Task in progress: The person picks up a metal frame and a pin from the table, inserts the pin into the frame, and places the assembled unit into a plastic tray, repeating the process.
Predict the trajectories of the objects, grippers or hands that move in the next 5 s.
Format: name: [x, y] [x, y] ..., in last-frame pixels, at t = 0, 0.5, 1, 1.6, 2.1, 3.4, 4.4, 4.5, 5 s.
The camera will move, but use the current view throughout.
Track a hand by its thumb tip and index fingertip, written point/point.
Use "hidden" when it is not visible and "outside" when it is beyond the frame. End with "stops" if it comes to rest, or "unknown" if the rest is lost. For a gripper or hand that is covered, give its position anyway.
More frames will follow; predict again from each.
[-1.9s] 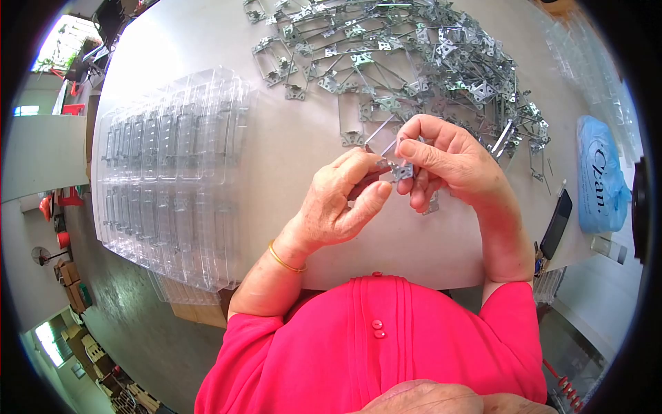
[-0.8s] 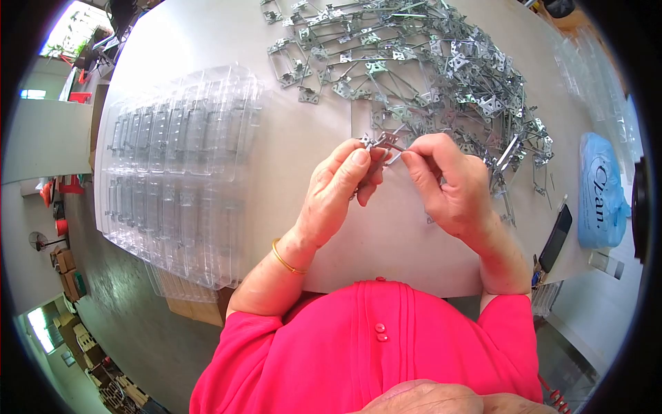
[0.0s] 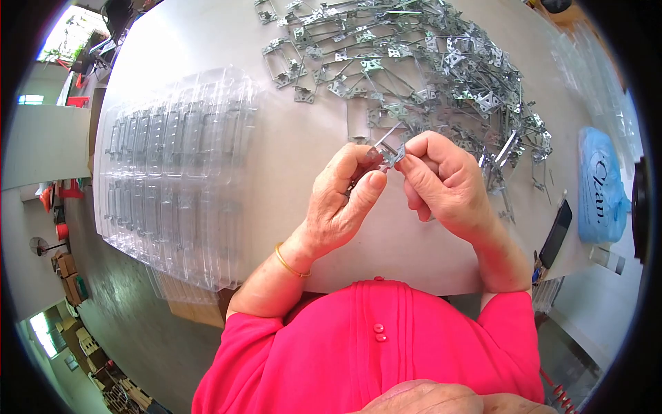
metal frame with end plates: [378, 166] [378, 164] [385, 161] [363, 176] [315, 213] [204, 243] [209, 236] [209, 236] [207, 224]
thin metal pin: [398, 157] [422, 128] [408, 143] [389, 178] [396, 176] [397, 155] [395, 157] [394, 157] [409, 152]
left hand: [379, 177]/[383, 159] [385, 171]/[385, 145] [394, 176]/[382, 138] [367, 171]/[359, 181] [314, 231]/[300, 234] [192, 262]/[191, 271] [202, 252]/[198, 262] stops
right hand: [405, 161]/[403, 168] [429, 141]/[424, 148] [412, 156]/[418, 156] [397, 187]/[405, 179] [402, 189]/[410, 180] [403, 170]/[404, 163] unknown

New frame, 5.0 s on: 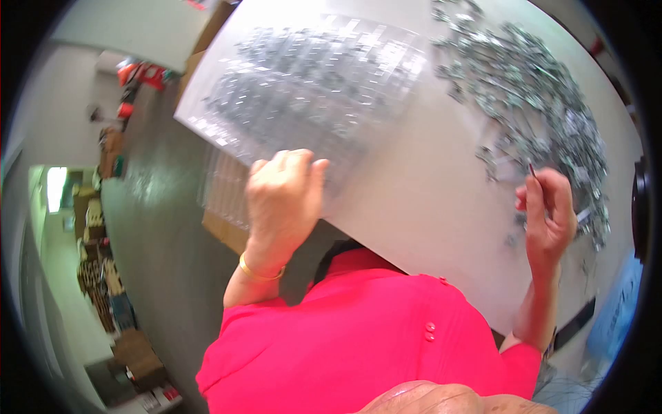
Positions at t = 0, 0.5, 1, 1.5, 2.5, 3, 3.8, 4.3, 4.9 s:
thin metal pin: [534, 174] hidden hidden hidden hidden [583, 167] [553, 154] [541, 158] [537, 168]
metal frame with end plates: hidden hidden hidden [512, 120] [521, 128] [509, 208] [503, 194] [494, 188] [511, 171]
left hand: [323, 164]/[314, 166] [470, 223]/[454, 230] [522, 168]/[506, 167] [523, 126]/[502, 138] [523, 112]/[515, 128] [521, 196]/[509, 198] [510, 159]/[513, 182] [504, 160]/[507, 184] [506, 156]/[499, 184]

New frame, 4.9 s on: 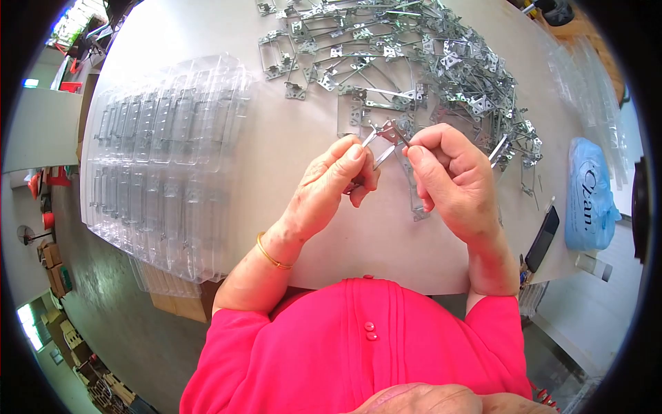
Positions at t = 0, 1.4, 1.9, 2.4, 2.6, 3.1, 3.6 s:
thin metal pin: [403, 139] [417, 171] [452, 129] [404, 147] [406, 147] [408, 151] [418, 174]
metal frame with end plates: [372, 155] [390, 171] [381, 161] [367, 154] [371, 152] [376, 153] [387, 164]
left hand: [357, 144]/[364, 175] [385, 183]/[371, 186] [374, 169]/[365, 189] [351, 143]/[352, 175] [356, 148]/[358, 177] [365, 167]/[363, 176] [374, 180]/[369, 180]
right hand: [417, 151]/[415, 156] [414, 151]/[414, 162] [455, 112]/[448, 121] [413, 151]/[405, 155] [413, 151]/[405, 154] [413, 153]/[403, 145] [417, 143]/[406, 153]

